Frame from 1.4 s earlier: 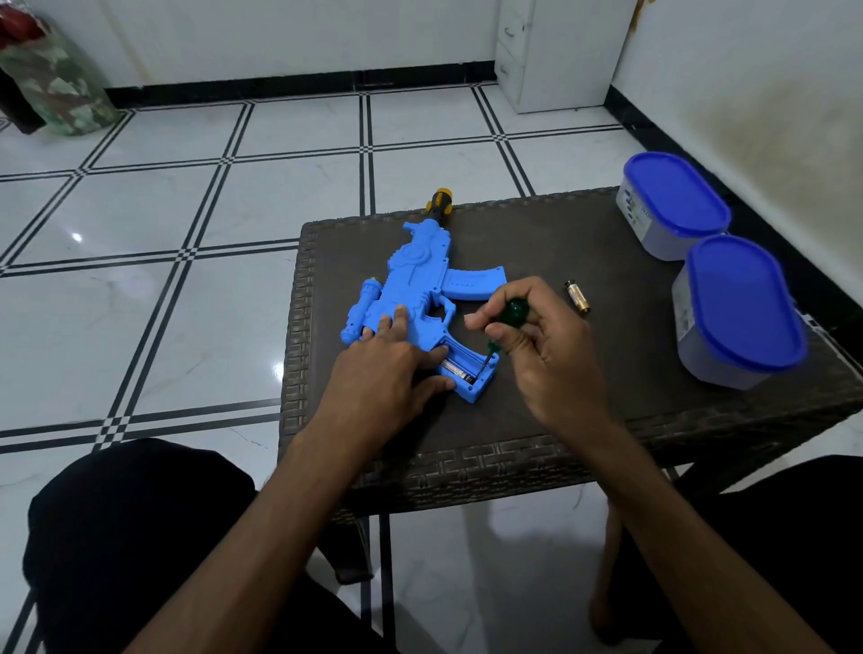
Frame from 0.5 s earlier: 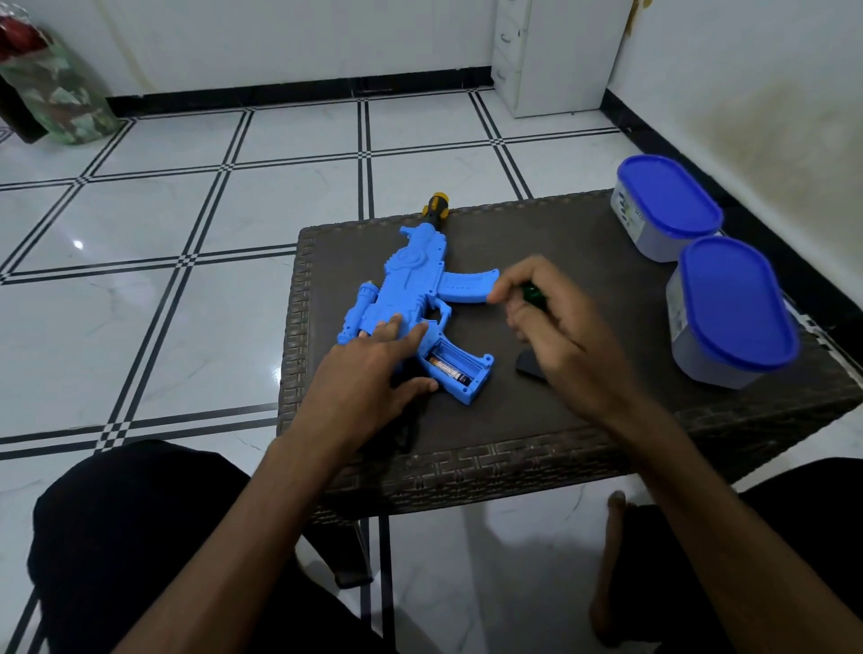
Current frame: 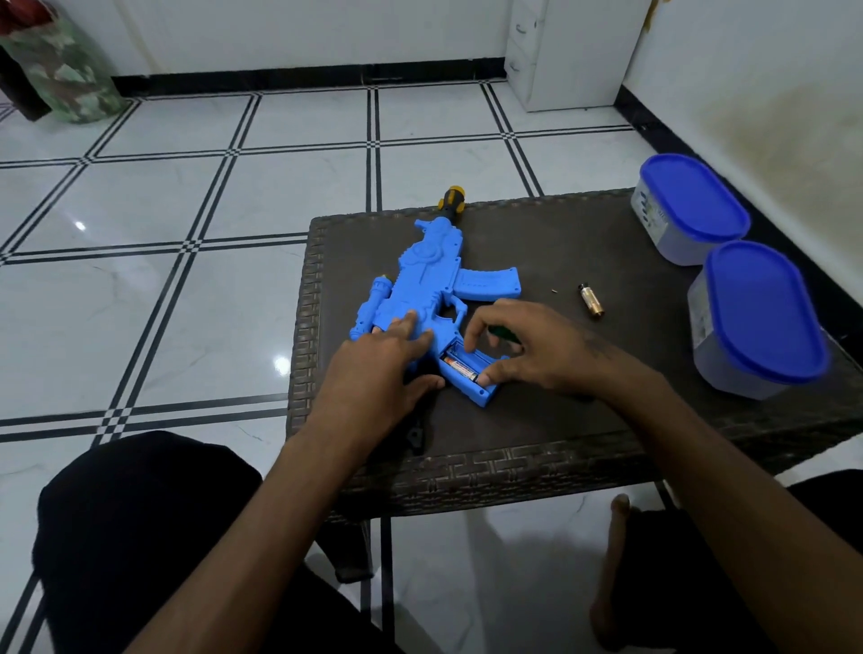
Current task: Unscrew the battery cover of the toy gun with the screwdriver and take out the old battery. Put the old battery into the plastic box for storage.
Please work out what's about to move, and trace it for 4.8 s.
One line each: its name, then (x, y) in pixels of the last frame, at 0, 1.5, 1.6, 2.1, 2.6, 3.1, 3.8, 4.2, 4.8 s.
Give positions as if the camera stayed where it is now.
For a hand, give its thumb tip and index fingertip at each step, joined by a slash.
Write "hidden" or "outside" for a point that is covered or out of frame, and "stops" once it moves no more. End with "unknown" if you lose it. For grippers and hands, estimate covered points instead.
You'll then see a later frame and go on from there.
blue toy gun: (422, 285) (422, 285) (424, 277) (421, 240) (416, 282) stops
green-handled screwdriver: (502, 332) (611, 293) (592, 293) (515, 310) (502, 321) (472, 298) (488, 335) (562, 297) hidden
gold and black battery: (462, 368) (579, 295) (580, 296) (581, 300) stops
gold and black battery: hidden hidden hidden (454, 359) (454, 359) (454, 359) (452, 358) (535, 299) (565, 328)
left hand: (443, 372)/(434, 323) (428, 358)/(385, 291) (426, 352)/(386, 282) (414, 333)/(381, 255) (421, 354)/(385, 295) (439, 368)/(429, 340) (420, 357)/(434, 338) (422, 355)/(434, 326) (491, 321)/(505, 300)
right hand: (477, 383)/(468, 348) (588, 295)/(584, 287) (575, 293)/(557, 286) (511, 271)/(512, 281) (513, 293)/(513, 299) (476, 258)/(475, 272) (455, 351)/(473, 352) (525, 301)/(550, 308) (615, 332)/(618, 294)

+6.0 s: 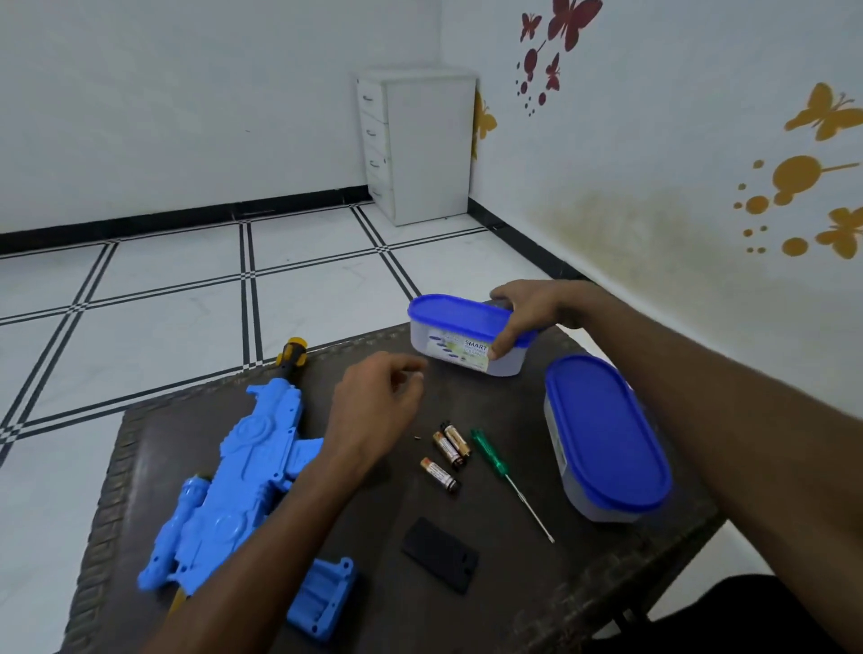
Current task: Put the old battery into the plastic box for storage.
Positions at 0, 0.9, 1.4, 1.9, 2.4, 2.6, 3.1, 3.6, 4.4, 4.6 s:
gold and black battery: (448, 449) (448, 449) (448, 449) (448, 449) (444, 441) (442, 442) (434, 442) (448, 333) (429, 368) (429, 368)
gold and black battery: (438, 473) (438, 473) (438, 473) (438, 473) (438, 473) (438, 473) (438, 473) (438, 473) (438, 473) (402, 526)
clear plastic box: (462, 349) (488, 365) (485, 360) (468, 354) (451, 378) stops
blue oval lid: (465, 318) (478, 337) (476, 323) (396, 257) (331, 355) (316, 360) (327, 360) (351, 355) (354, 353) (351, 347)
left hand: (416, 373)/(425, 354) (477, 374)/(445, 315) (479, 354)/(441, 309) (397, 283)/(407, 317) (329, 377)/(308, 354) (313, 383)/(291, 350) (327, 382)/(301, 352) (350, 375)/(327, 347) (356, 370)/(330, 352) (351, 365)/(325, 348)
right hand: (488, 356)/(493, 306) (496, 337)/(530, 328) (506, 305)/(524, 324) (526, 302)/(513, 314) (434, 461)/(447, 423) (437, 474)/(435, 425) (447, 440)/(433, 436) (454, 339)/(443, 323) (404, 508)/(411, 493) (384, 506)/(416, 497)

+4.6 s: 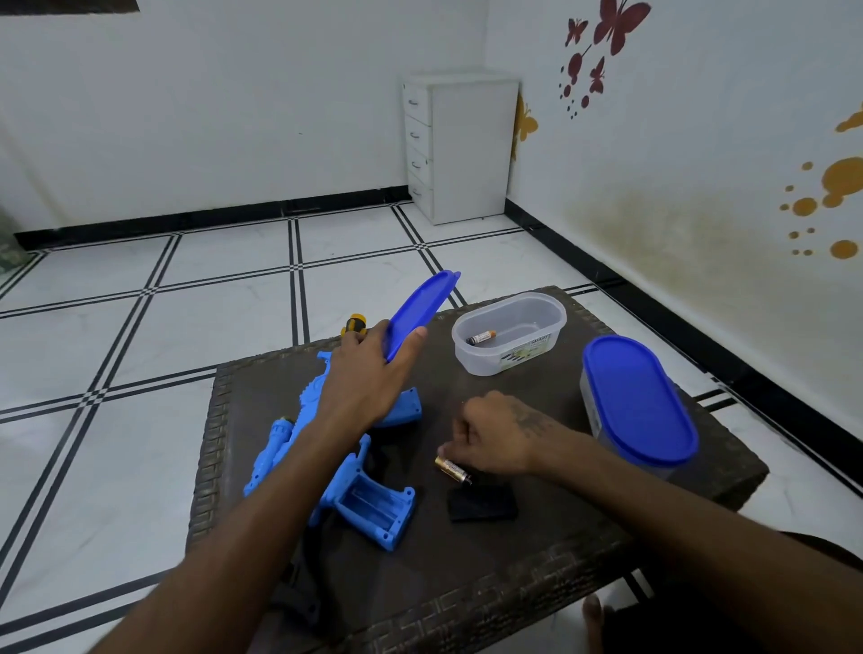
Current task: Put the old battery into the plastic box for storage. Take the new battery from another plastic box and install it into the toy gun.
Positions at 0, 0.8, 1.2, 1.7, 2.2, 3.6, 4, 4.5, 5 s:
clear plastic box: (508, 334) (518, 336) (539, 335) (541, 339) (537, 344) (536, 345) (545, 350) stops
blue oval lid: (419, 313) (486, 312) (526, 310) (529, 313) (527, 319) (535, 300) (547, 306) stops
clear plastic box: (596, 421) (596, 421) (596, 421) (596, 421) (596, 421) (596, 421) (643, 457) (663, 442) (653, 443)
blue oval lid: (639, 399) (639, 399) (639, 399) (639, 399) (639, 399) (639, 399) (643, 396) (661, 396) (631, 393)
left hand: (417, 329)/(390, 319) (484, 329)/(448, 303) (530, 328)/(499, 289) (528, 337)/(502, 289) (520, 345)/(502, 296) (531, 325)/(502, 328) (552, 378)/(552, 386) (540, 381)/(544, 384) (569, 388)/(560, 386)
right hand: (438, 452)/(466, 447) (550, 288)/(534, 283) (556, 296)/(548, 290) (557, 303)/(555, 294) (552, 310)/(548, 296) (557, 289)/(560, 274) (629, 374)/(626, 343) (618, 359)/(636, 331) (676, 379)/(596, 349)

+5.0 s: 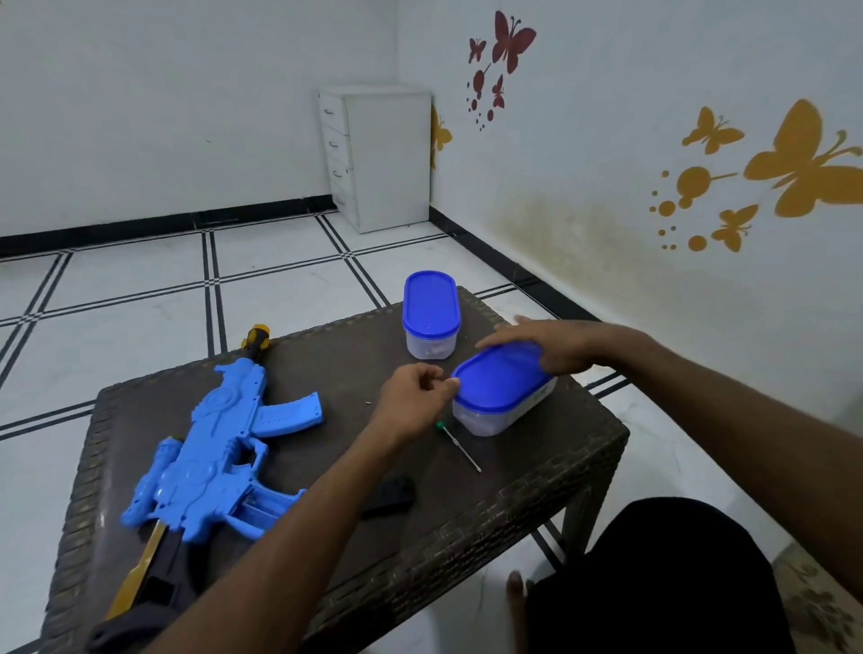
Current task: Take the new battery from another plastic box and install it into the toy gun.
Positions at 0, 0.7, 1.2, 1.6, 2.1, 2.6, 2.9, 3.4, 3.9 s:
clear plastic box: (502, 414) (516, 432) (526, 433) (528, 408) (544, 376) (517, 383) (497, 381) (484, 389) (484, 389)
blue oval lid: (502, 375) (508, 368) (509, 359) (495, 330) (463, 387) (478, 403) (491, 432) stops
red battery: hidden hidden hidden (557, 405) (557, 405) (557, 405) (557, 405) (488, 395) (374, 397)
left hand: (455, 377)/(450, 376) (556, 390)/(475, 362) (566, 400)/(466, 345) (534, 343)/(505, 364) (438, 389)/(459, 396) (466, 376)/(484, 400) (457, 375)/(472, 397) (426, 371)/(442, 368) (267, 429)/(242, 410)
right hand: (549, 360)/(484, 339) (495, 349)/(517, 346) (501, 342)/(523, 333) (531, 295)/(526, 331) (574, 357)/(574, 362) (537, 358)/(536, 365) (509, 354)/(512, 359) (479, 398)/(490, 382) (393, 393)/(392, 385)

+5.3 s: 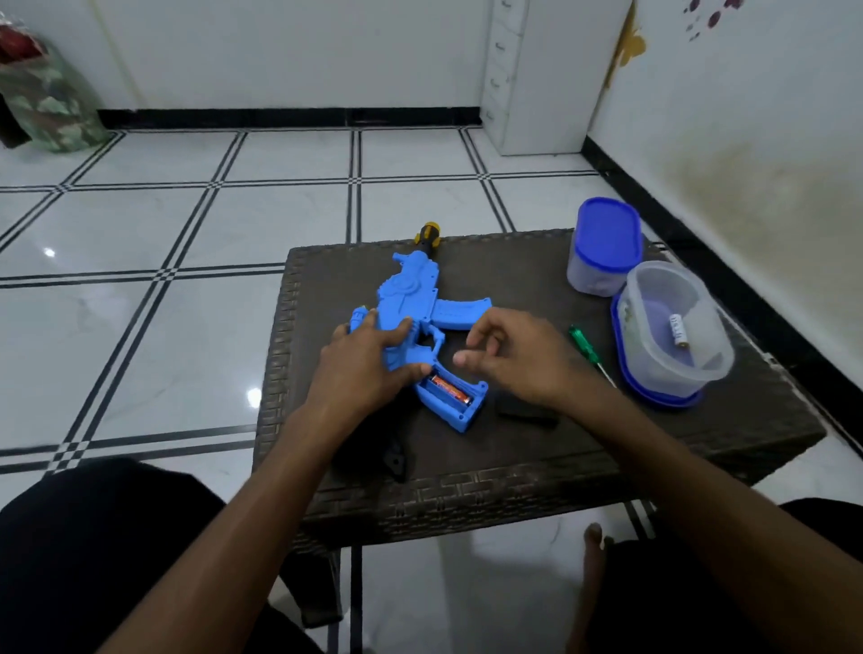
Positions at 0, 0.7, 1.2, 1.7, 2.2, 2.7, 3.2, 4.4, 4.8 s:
white battery: (678, 330) hidden hidden (659, 283) (496, 351) (494, 368) (476, 374) (476, 353) (464, 390)
left hand: (430, 365)/(410, 314) (454, 368)/(431, 315) (455, 367)/(431, 314) (454, 368)/(430, 314) (455, 367)/(434, 315) (451, 366)/(431, 314) (451, 365)/(431, 314) (445, 368)/(435, 315) (444, 369)/(433, 314)
right hand: (452, 360)/(471, 347) (643, 310)/(664, 305) (653, 303)/(670, 297) (660, 286)/(663, 277) (497, 366)/(492, 336) (493, 374)/(490, 352) (478, 364)/(477, 348) (475, 353)/(468, 325) (474, 395)/(451, 377)

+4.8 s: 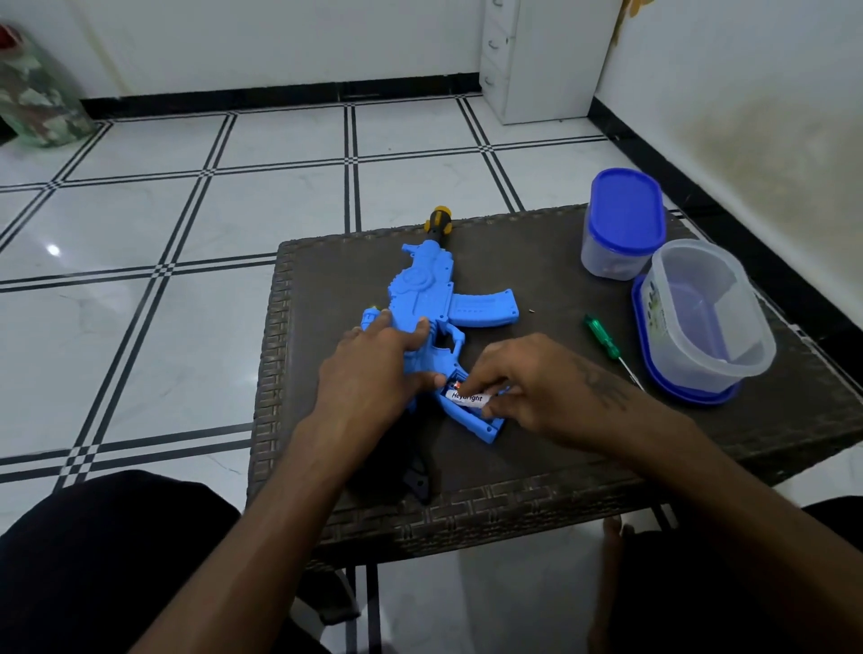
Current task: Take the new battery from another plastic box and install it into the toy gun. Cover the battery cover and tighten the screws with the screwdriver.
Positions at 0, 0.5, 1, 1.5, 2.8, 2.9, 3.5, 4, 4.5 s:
white battery: hidden hidden hidden hidden (450, 408) (444, 407) (463, 428) (472, 428) (472, 428)
black battery cover: (547, 413) (547, 413) (547, 413) hidden hidden hidden hidden (546, 412) (538, 382)
left hand: (443, 375)/(428, 314) (441, 376)/(427, 319) (444, 337)/(425, 299) (680, 364)/(682, 353) (430, 366)/(411, 323) (430, 365)/(411, 323) (429, 366)/(408, 324) (425, 371)/(401, 332) (430, 374)/(403, 333)
right hand: (477, 406)/(451, 385) (440, 389)/(448, 358) (654, 275)/(640, 270) (706, 360)/(688, 349) (457, 406)/(441, 388) (461, 403)/(442, 388) (477, 402)/(442, 402) (549, 422)/(536, 376) (533, 406)/(544, 370)

